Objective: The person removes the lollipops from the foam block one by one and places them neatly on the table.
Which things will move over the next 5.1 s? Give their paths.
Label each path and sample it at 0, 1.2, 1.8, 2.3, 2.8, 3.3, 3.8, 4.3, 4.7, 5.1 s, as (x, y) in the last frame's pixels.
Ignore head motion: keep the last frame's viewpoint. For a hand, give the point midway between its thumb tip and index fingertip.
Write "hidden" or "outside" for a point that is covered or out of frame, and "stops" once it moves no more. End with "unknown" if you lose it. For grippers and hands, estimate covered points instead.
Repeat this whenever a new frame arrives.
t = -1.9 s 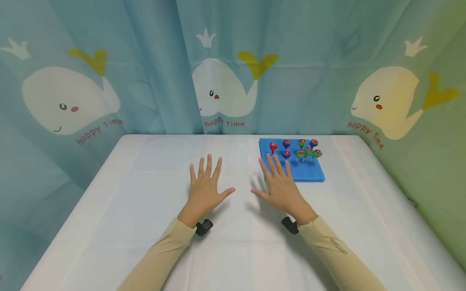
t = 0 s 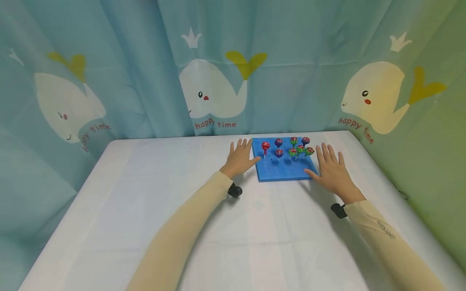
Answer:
red lollipop: (266, 146) (266, 147) (265, 147) (261, 145) (253, 143) (245, 143) (232, 144) (220, 148) stops
left hand: (255, 148) (263, 148) (266, 153) (264, 151) (258, 148) (249, 149) (234, 153) (222, 156) stops

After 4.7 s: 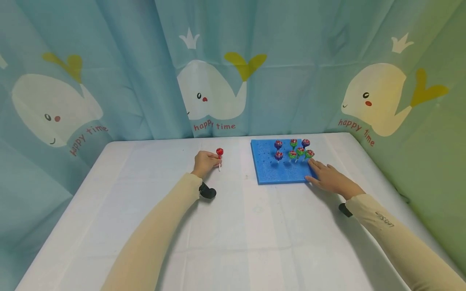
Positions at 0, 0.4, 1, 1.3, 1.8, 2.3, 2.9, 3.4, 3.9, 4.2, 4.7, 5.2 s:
left hand: (220, 160) (219, 159) (218, 159) (218, 159) (217, 160) (216, 160) (215, 159) (211, 157) (213, 149) (221, 144) (242, 146) (261, 150)

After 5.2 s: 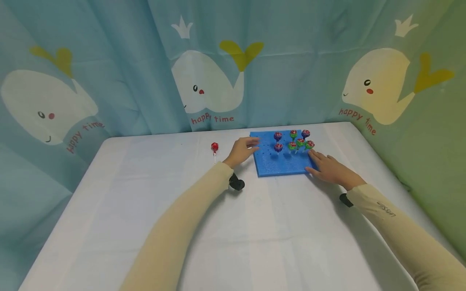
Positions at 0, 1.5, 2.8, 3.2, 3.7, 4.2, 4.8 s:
purple lollipop: (278, 147) (278, 148) (277, 143) (269, 141) (262, 139) (254, 139) (234, 137)
left hand: (260, 143) (281, 150) (280, 148) (273, 146) (266, 144) (256, 145) (236, 144)

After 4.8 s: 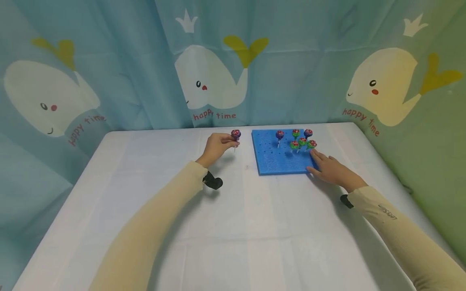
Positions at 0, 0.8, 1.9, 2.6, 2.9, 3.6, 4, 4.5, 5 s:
purple lollipop: (236, 134) (212, 134) (203, 142) (205, 144) (203, 144) stops
left hand: (238, 142) (214, 142) (203, 148) (203, 150) (202, 150) (201, 152) (200, 151) (198, 148) (200, 136)

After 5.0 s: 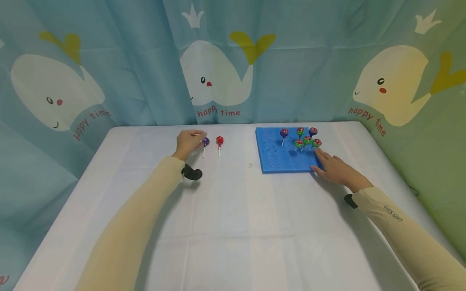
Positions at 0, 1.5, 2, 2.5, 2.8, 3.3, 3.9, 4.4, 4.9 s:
left hand: (204, 133) (263, 129) (274, 130) (281, 131) (283, 133) (283, 135) (285, 137) (284, 133) (279, 132)

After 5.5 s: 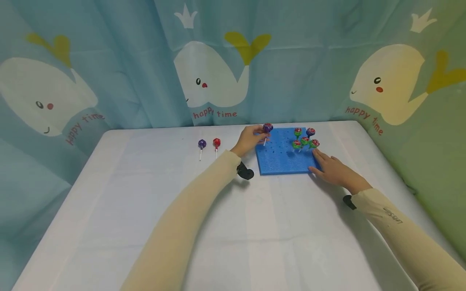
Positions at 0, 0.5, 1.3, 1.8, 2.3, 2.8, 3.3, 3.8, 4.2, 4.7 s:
purple lollipop: (267, 128) (254, 126) (227, 125) (209, 125) (194, 128) (187, 136) (189, 141) stops
left hand: (268, 132) (255, 131) (228, 130) (210, 130) (193, 134) (186, 141) (188, 147) stops

